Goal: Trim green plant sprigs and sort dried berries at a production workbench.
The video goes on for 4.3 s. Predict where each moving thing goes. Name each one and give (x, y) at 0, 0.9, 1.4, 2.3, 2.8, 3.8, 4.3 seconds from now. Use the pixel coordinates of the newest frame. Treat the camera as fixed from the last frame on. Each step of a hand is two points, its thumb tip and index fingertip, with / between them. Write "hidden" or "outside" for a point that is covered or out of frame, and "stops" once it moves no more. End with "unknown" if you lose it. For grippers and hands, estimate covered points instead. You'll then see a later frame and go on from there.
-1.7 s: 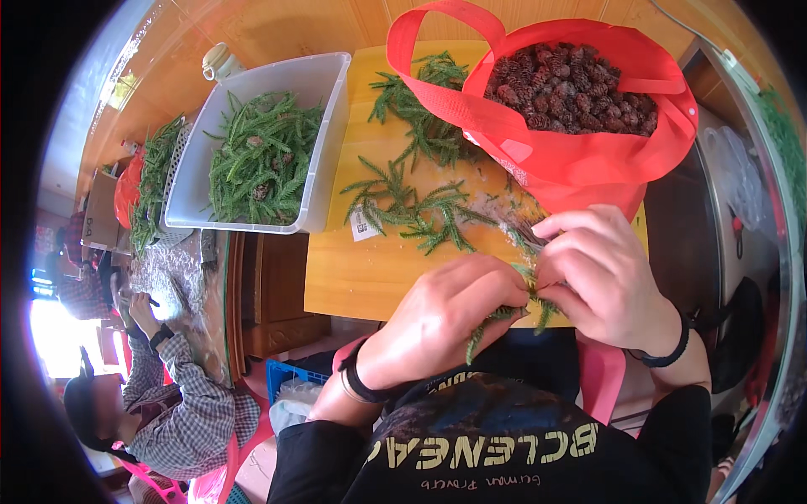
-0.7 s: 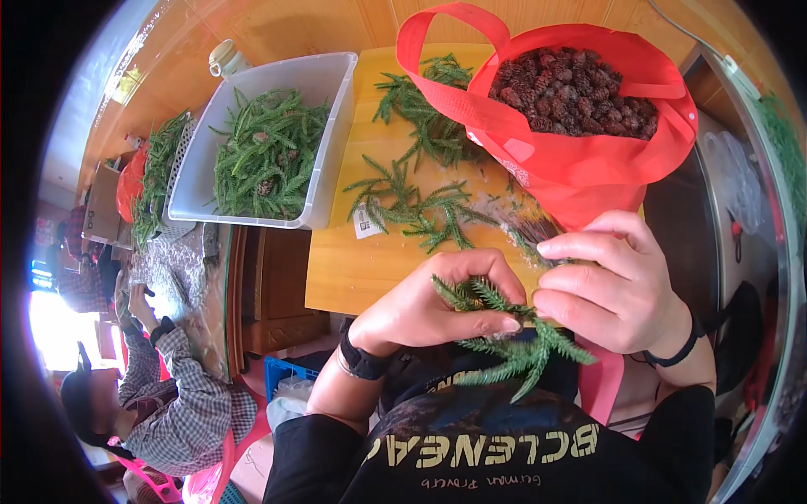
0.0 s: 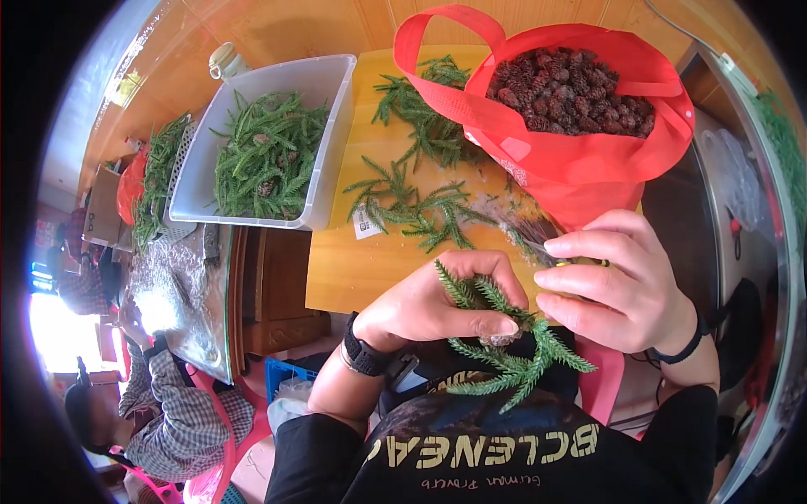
green pine sprig with a small cone: (517, 333) (523, 307) (517, 328) (519, 322) (520, 316) (524, 260) (507, 270)
yellow and black needle-nose pliers: hidden hidden hidden hidden hidden (570, 254) (586, 259)
left hand: (513, 330)/(517, 306) (512, 312)/(510, 293) (513, 321)/(515, 300) (511, 321)/(507, 298) (511, 316)/(508, 295) (507, 280)/(508, 268) (500, 282)/(490, 246)
right hand: (558, 305)/(560, 299) (556, 287)/(567, 276) (561, 297)/(560, 285) (568, 291)/(573, 285) (567, 281)/(575, 277) (575, 290)/(581, 243) (599, 279)/(598, 247)

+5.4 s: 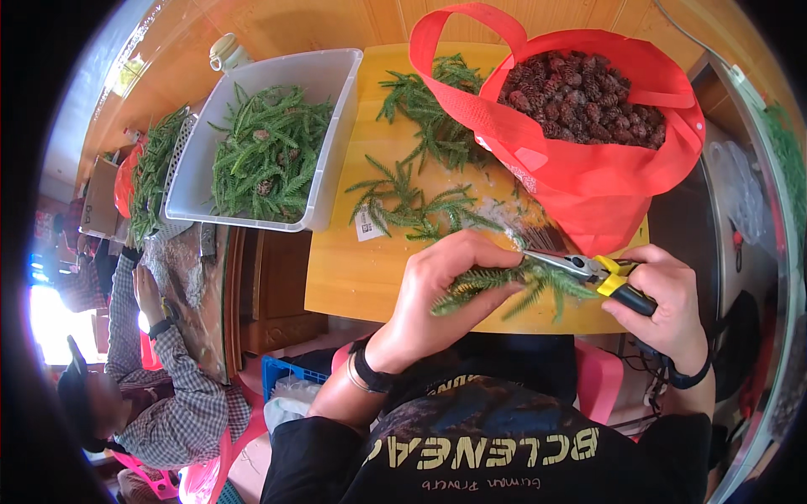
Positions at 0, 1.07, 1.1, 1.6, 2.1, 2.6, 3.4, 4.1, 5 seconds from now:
green pine sprig with a small cone: (514, 280) (520, 306) (520, 309) (516, 299) (507, 272) (516, 287) (513, 283) (513, 286) (508, 295)
yellow and black needle-nose pliers: (598, 272) (600, 276) (600, 276) (601, 281) (601, 273) (602, 267) (595, 270) (595, 275) (602, 298)
left hand: (512, 291)/(512, 262) (515, 312)/(515, 280) (515, 313)/(515, 282) (509, 303)/(518, 275) (497, 275)/(505, 253) (507, 295)/(510, 266) (506, 295)/(508, 269) (502, 284)/(503, 256) (506, 288)/(499, 275)
right hand: (607, 310)/(631, 297) (614, 320)/(632, 294) (613, 320)/(631, 294) (611, 320)/(638, 300) (611, 318)/(636, 297) (612, 317)/(632, 286) (606, 315)/(633, 288) (606, 314)/(636, 294) (616, 339)/(643, 310)

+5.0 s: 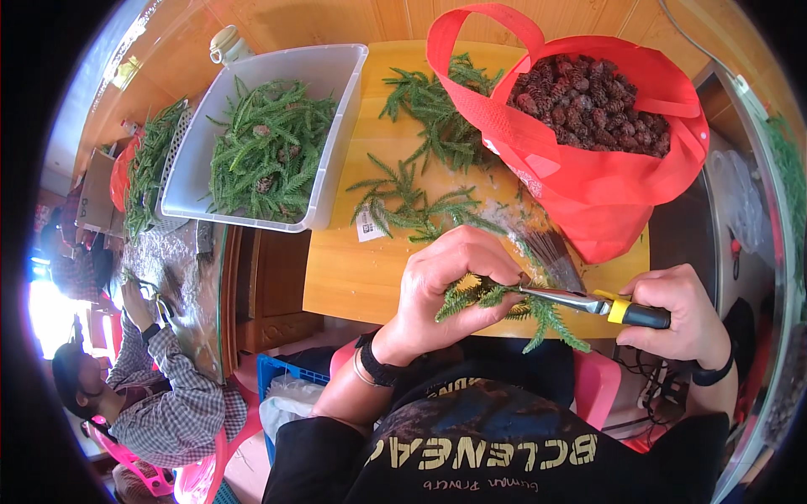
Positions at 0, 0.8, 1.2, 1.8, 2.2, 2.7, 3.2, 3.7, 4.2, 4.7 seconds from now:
green pine sprig with a small cone: (514, 302) (514, 339) (492, 350) (502, 317) (504, 321) (502, 315) (502, 310) (502, 305) (509, 303) (487, 277)
yellow and black needle-nose pliers: (605, 306) (602, 349) (614, 385) (588, 288) (583, 289) (583, 288) (579, 287) (571, 283) (575, 280) (596, 285)
left hand: (512, 296)/(506, 283) (527, 325)/(526, 315) (494, 366)/(486, 332) (492, 308)/(484, 292) (497, 312)/(491, 300) (497, 308)/(493, 294) (499, 299)/(497, 286) (497, 295)/(490, 283) (500, 290)/(493, 276) (483, 302)/(493, 298)
right hand: (618, 347)/(646, 318) (641, 351)/(631, 381) (642, 403)/(634, 410) (602, 325)/(629, 303) (596, 320)/(621, 298) (596, 320)/(623, 300) (593, 319)/(617, 300) (588, 318)/(610, 295) (591, 310)/(619, 293) (611, 302)/(635, 284)

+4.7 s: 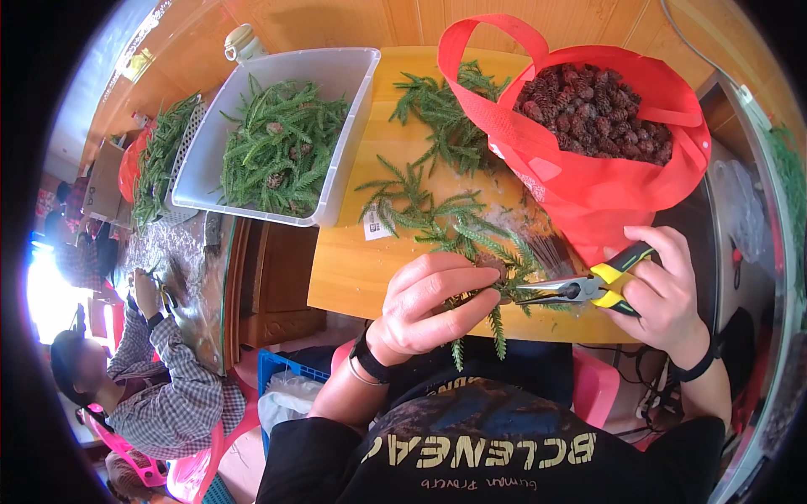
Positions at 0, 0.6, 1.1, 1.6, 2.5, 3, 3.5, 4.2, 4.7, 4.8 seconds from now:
green pine sprig with a small cone: (489, 275) (504, 301) (504, 285) (514, 289) (521, 284) (536, 304) (548, 316) (538, 312) (524, 293) (525, 297)
yellow and black needle-nose pliers: (595, 287) (585, 284) (580, 275) (552, 255) (553, 232) (542, 220) (535, 225) (534, 217) (558, 230) (557, 232)
left hand: (484, 300)/(494, 294) (502, 301)/(495, 284) (504, 296)/(500, 256) (518, 293)/(518, 258) (476, 277)/(505, 232) (509, 309)/(533, 273) (526, 324)/(547, 296) (528, 324)/(535, 309) (510, 304)/(511, 293) (508, 307)/(510, 294)
right hand: (610, 304)/(633, 287) (603, 304)/(628, 289) (593, 309)/(616, 295) (549, 306)/(562, 278) (549, 283)/(545, 254) (531, 281)/(523, 251) (525, 288)/(515, 266) (526, 285)/(518, 249) (542, 304)/(549, 277) (539, 301)/(541, 271)

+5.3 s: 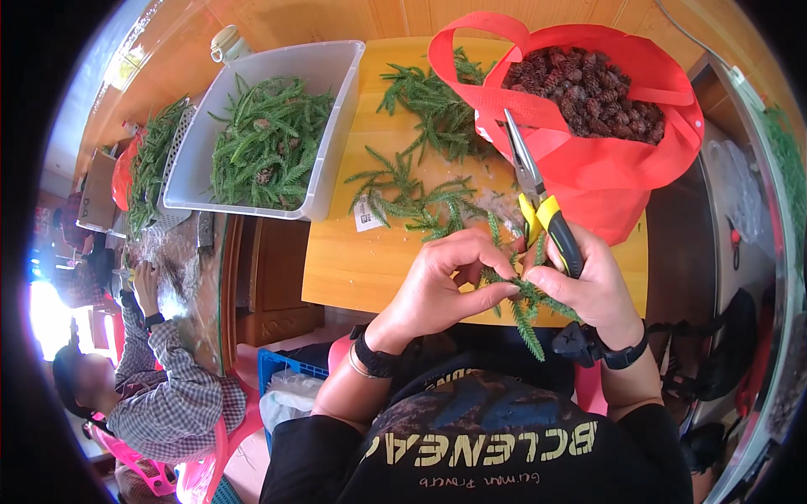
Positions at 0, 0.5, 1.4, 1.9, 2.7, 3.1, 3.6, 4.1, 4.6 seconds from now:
green pine sprig with a small cone: (520, 285) (327, 166) (320, 110) stops
yellow and black needle-nose pliers: (537, 199) (643, 232) (634, 299) (611, 264) (614, 271) stops
left hand: (508, 294)/(505, 282) (283, 175)/(269, 168) (222, 100)/(215, 94) (418, 208)/(429, 189) (487, 264)/(488, 242) (476, 267)/(475, 235) (464, 259)/(460, 245) (454, 256)/(455, 248) (455, 258)/(456, 250)
right hand: (535, 275)/(550, 263) (620, 289)/(613, 266) (637, 337)/(645, 323) (623, 301)/(635, 287) (523, 235)/(528, 225) (513, 223)/(519, 220) (642, 147)/(642, 148) (564, 130)/(549, 93) (569, 145)/(560, 111)

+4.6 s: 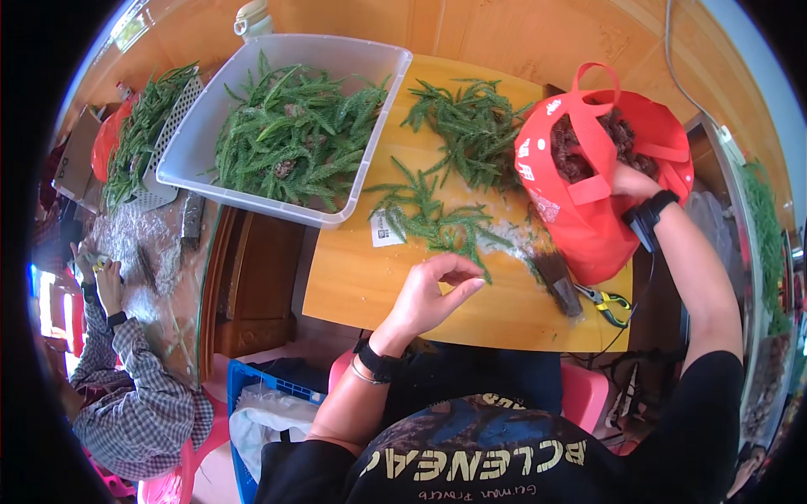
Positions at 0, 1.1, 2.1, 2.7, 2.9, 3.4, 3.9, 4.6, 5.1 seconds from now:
handful of brown pine cones: hidden (606, 131) (559, 282) (506, 228) (519, 222) stops
left hand: (478, 282)/(476, 274) (465, 281)/(463, 274) (474, 292)/(475, 278) (475, 291)/(477, 261) (479, 294)/(480, 264) (487, 304)/(490, 274) (450, 262)/(451, 236) (487, 253)/(487, 242) (488, 250)/(488, 230)
right hand: (576, 186)/(570, 154) (601, 148)/(599, 124) (556, 299)/(551, 266) (512, 260)/(506, 214) (551, 266)/(546, 257) (608, 219)/(615, 195) (534, 261)/(537, 241) (517, 267)/(522, 257) (515, 263)/(519, 257)

